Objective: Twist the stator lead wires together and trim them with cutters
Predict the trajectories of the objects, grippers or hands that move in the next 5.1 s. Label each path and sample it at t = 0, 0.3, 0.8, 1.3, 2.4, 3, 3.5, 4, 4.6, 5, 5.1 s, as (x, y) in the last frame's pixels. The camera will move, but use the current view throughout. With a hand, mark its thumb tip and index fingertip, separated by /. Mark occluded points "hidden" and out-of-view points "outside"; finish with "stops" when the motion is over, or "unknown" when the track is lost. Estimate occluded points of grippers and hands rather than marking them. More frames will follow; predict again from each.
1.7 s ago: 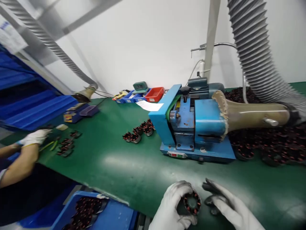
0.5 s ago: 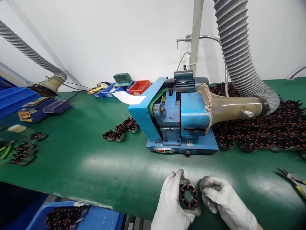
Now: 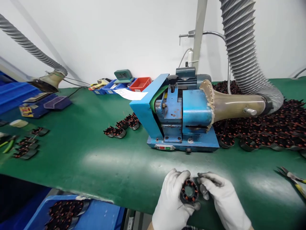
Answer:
black stator with copper windings: (189, 191) (189, 190) (189, 191) (189, 193) (195, 193) (197, 196) (198, 194) (189, 194) (192, 192) (199, 202) (200, 206)
left hand: (192, 203)/(188, 174) (200, 207)/(184, 176) (197, 206)/(192, 182) (197, 208)/(192, 177) (192, 203)/(200, 190) (194, 198)/(202, 197) (195, 196)/(202, 196) (193, 201)/(192, 175) (195, 208)/(195, 189) unknown
right hand: (201, 178)/(201, 176) (210, 197)/(205, 191) (213, 193)/(206, 195) (203, 188)/(191, 181) (202, 191)/(201, 203) (212, 189)/(209, 188) (220, 191)/(214, 189) (207, 193)/(199, 192) (212, 197)/(206, 198) (215, 195)/(207, 194) (215, 197)/(208, 199)

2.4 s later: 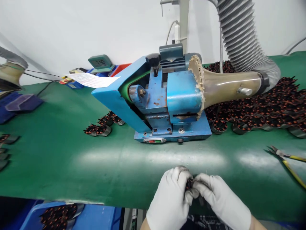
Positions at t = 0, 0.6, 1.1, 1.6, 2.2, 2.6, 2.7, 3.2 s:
black stator with copper windings: (188, 184) (190, 187) (191, 186) (182, 187) (184, 186) (191, 195) (193, 200) (195, 211)
left hand: (185, 195)/(193, 181) (187, 190)/(195, 188) (188, 188)/(195, 187) (187, 192)/(184, 168) (188, 200)/(187, 182) unknown
right hand: (195, 182)/(194, 193) (205, 179)/(202, 178) (213, 181)/(206, 180) (201, 182)/(192, 182) (205, 188)/(198, 190) (208, 186)/(199, 186) (208, 189)/(201, 191) (209, 191)/(204, 196)

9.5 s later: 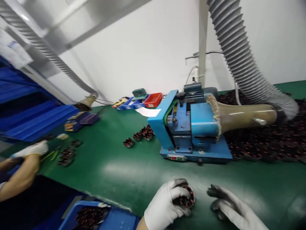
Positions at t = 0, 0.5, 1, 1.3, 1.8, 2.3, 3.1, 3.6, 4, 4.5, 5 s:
black stator with copper windings: (186, 197) (213, 201) (211, 203) (213, 204) (215, 204) (215, 204) (211, 204) (212, 208) (209, 206) (212, 207) (222, 212)
left hand: (185, 208)/(188, 197) (211, 214)/(205, 181) (224, 225)/(206, 192) (216, 216)/(210, 192) (219, 218)/(224, 215) outside/(208, 196) (196, 220)/(197, 195) (214, 227)/(196, 182) (211, 222)/(211, 199) outside/(211, 189) (220, 227)/(223, 199)
right hand: (218, 201)/(211, 187) (216, 203)/(214, 195) (248, 206)/(250, 206) (221, 229)/(217, 227) (227, 220)/outside (229, 223)/outside (231, 223)/outside (222, 204)/(206, 196) (222, 211)/(218, 216) (256, 223)/(239, 203) outside/(222, 215)

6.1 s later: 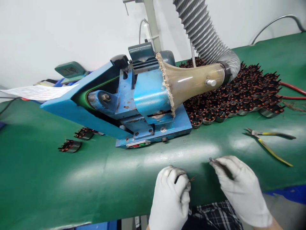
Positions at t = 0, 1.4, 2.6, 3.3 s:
black stator with copper windings: (183, 184) (176, 186) (183, 207) (178, 183)
left hand: (181, 190)/(191, 187) (174, 193)/(175, 178) (184, 208)/(192, 197) (180, 198)/(183, 174)
right hand: (212, 165)/(210, 166) (197, 183)/(189, 190) (199, 181)/(193, 187) (213, 167)/(208, 172)

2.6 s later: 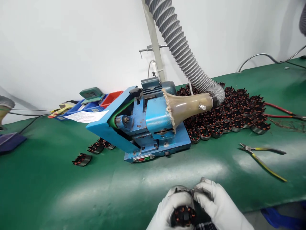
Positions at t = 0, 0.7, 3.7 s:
black stator with copper windings: (184, 216) (179, 196) hidden
left hand: (185, 218)/(191, 205) (182, 212)/(184, 187) unknown
right hand: (197, 191)/(192, 197) (211, 179)/(207, 185) unknown

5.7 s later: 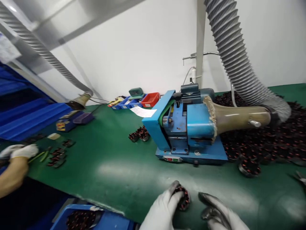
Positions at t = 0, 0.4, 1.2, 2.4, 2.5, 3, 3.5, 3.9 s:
black stator with copper windings: (182, 198) (207, 207) (206, 210) (206, 211) (207, 211) (207, 213) (215, 216) (217, 217)
left hand: (182, 228)/(181, 192) outside/(200, 188) (201, 221)/(200, 184) (209, 219)/(202, 183) (209, 219)/(205, 188) outside/(208, 187) (213, 222)/(223, 206) (213, 219)/(223, 218)

